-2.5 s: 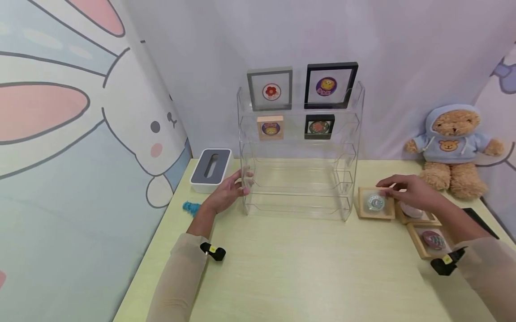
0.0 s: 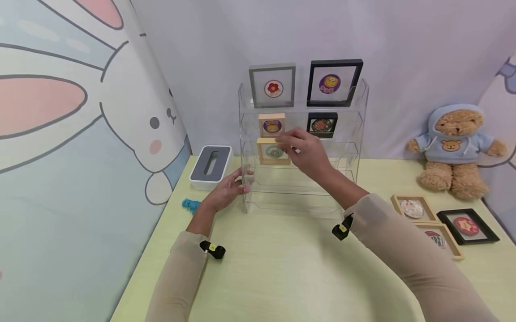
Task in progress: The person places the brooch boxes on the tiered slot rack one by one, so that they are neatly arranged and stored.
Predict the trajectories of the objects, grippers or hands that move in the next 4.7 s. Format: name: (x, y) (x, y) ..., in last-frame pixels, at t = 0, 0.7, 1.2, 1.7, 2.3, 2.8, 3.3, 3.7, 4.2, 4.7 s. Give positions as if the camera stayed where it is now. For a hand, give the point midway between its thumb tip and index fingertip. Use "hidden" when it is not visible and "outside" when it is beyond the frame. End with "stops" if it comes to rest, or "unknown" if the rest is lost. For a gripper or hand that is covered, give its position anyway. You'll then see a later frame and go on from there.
wooden box with pale pink brooch: (414, 208) (414, 208) (414, 208) (414, 208) (414, 208) (414, 208) (414, 207) (413, 204) (410, 202) (407, 191)
right hand: (278, 143) (288, 142) (344, 137) (404, 153) (424, 193) (425, 198) (423, 197) (423, 193) (423, 190) (422, 179)

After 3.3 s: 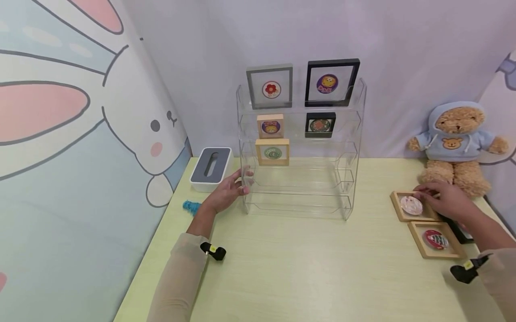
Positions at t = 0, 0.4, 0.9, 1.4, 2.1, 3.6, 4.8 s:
wooden box with pale pink brooch: (414, 206) (412, 203) (410, 201) (407, 190) (376, 154) (314, 151) (316, 151)
right hand: (424, 195) (424, 192) (424, 189) (422, 177) (400, 144) (326, 143) (431, 160)

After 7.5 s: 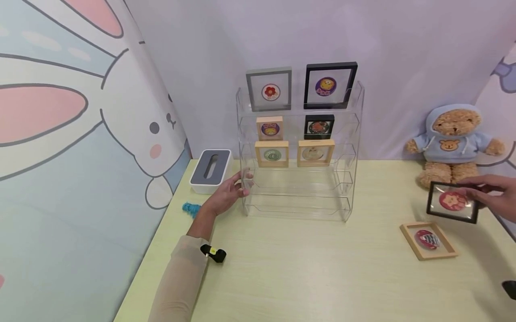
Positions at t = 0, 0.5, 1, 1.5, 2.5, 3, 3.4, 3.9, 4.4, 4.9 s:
black box with red and yellow brooch: (453, 202) (414, 172) (353, 163) (298, 167) (275, 177) stops
right hand: (469, 186) (437, 160) (368, 152) (305, 160) (280, 172) (282, 176) (313, 178) (391, 184) (427, 211) (430, 226)

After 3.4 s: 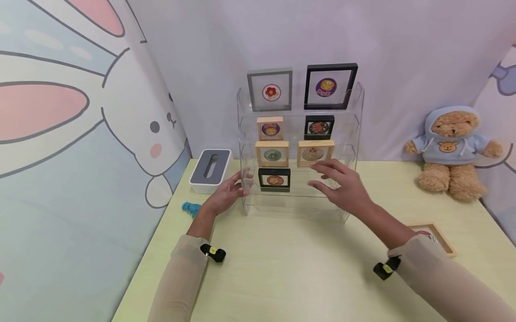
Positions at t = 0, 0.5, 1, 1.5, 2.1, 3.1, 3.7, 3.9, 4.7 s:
wooden box with red striped brooch: (429, 238) (429, 238) (429, 238) (427, 241) (427, 238) (417, 224) (393, 195) (376, 183) (320, 174)
right hand: (313, 178) (390, 184) (425, 212) (428, 227) (431, 225) (433, 213) (413, 186) (398, 177) (332, 171)

